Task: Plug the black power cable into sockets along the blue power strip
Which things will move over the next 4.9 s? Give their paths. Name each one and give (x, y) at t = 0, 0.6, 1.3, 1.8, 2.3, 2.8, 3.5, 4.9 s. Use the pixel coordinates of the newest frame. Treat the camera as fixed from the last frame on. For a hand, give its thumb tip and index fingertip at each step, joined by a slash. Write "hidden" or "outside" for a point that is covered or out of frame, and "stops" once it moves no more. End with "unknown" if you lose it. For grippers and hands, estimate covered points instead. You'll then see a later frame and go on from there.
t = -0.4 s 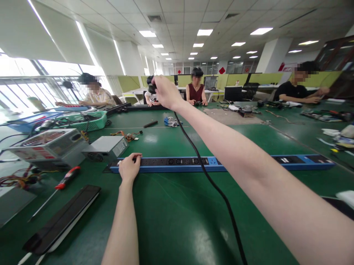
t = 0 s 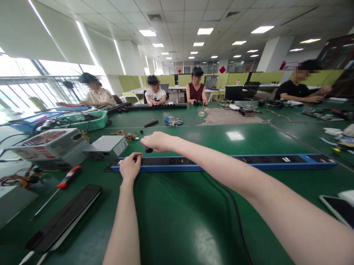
black power cable: (219, 189) (228, 199) (226, 200) (228, 199) (227, 200) (227, 198) (226, 199) (236, 201)

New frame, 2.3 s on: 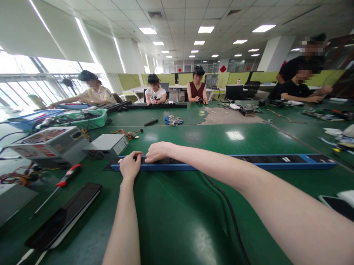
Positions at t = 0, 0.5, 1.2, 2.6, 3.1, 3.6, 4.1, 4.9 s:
black power cable: (227, 199) (227, 197) (226, 199) (236, 200) (244, 197) (228, 211) (204, 204) (207, 204)
left hand: (140, 155)/(141, 154) (140, 155)/(141, 154) (140, 155)/(141, 154) (140, 155)/(141, 154) (140, 155)/(141, 154) (165, 150)/(166, 148) (182, 154)/(183, 155) (183, 154)/(184, 155)
right hand: (152, 159)/(154, 161) (151, 161)/(154, 162) (154, 153)/(156, 155) (162, 161)/(163, 162) (173, 144)/(171, 144) (193, 153)/(194, 150) (190, 156)/(191, 155) (189, 157)/(189, 153)

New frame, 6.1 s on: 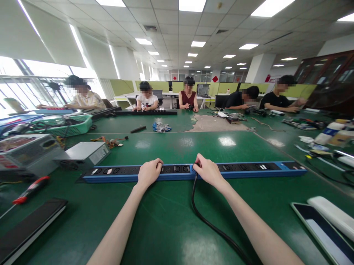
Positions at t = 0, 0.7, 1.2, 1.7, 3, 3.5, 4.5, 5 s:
black power cable: (206, 222) (207, 220) (203, 221) (206, 221) (244, 226) (264, 216) (256, 221) (250, 212)
left hand: (160, 163)/(163, 164) (161, 163)/(163, 164) (162, 163)/(165, 163) (190, 162)/(190, 164) stops
right hand: (196, 165)/(198, 164) (196, 165)/(196, 163) (193, 166)/(193, 164) (195, 164)/(196, 164) (223, 167)/(223, 166) (252, 156)/(253, 154) (251, 169)/(244, 164) (247, 153)/(254, 154)

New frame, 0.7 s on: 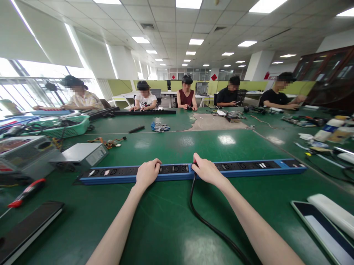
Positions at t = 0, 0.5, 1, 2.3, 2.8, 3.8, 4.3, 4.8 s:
black power cable: (206, 222) (202, 222) (205, 222) (243, 226) (264, 216) (256, 221) (249, 212) hidden
left hand: (159, 164)/(161, 164) (160, 163)/(163, 163) (188, 162)/(188, 164) stops
right hand: (194, 165)/(195, 163) (191, 166)/(191, 164) (193, 165)/(194, 164) (222, 167)/(222, 165) (251, 155)/(252, 153) (250, 168)/(243, 163) (245, 152)/(253, 153) unknown

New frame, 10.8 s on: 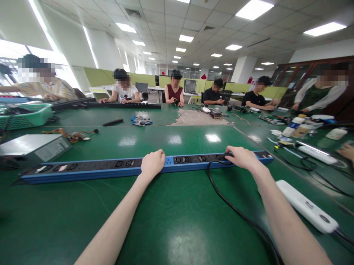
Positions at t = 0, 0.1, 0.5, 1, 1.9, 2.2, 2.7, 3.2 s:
black power cable: (231, 205) (232, 205) (231, 208) (227, 209) (237, 209) (237, 210) (241, 200) (261, 204)
left hand: (163, 154)/(163, 157) (163, 154)/(163, 157) (181, 158)/(185, 154) (221, 188)/(225, 179) (180, 158)/(179, 152) (179, 158)/(179, 153) stops
right hand: (228, 158)/(228, 155) (228, 156)/(228, 154) (229, 155)/(229, 153) (230, 155)/(230, 153) (229, 157)/(229, 155) (229, 157)/(229, 154) (233, 148)/(234, 145) (252, 152)/(256, 152)

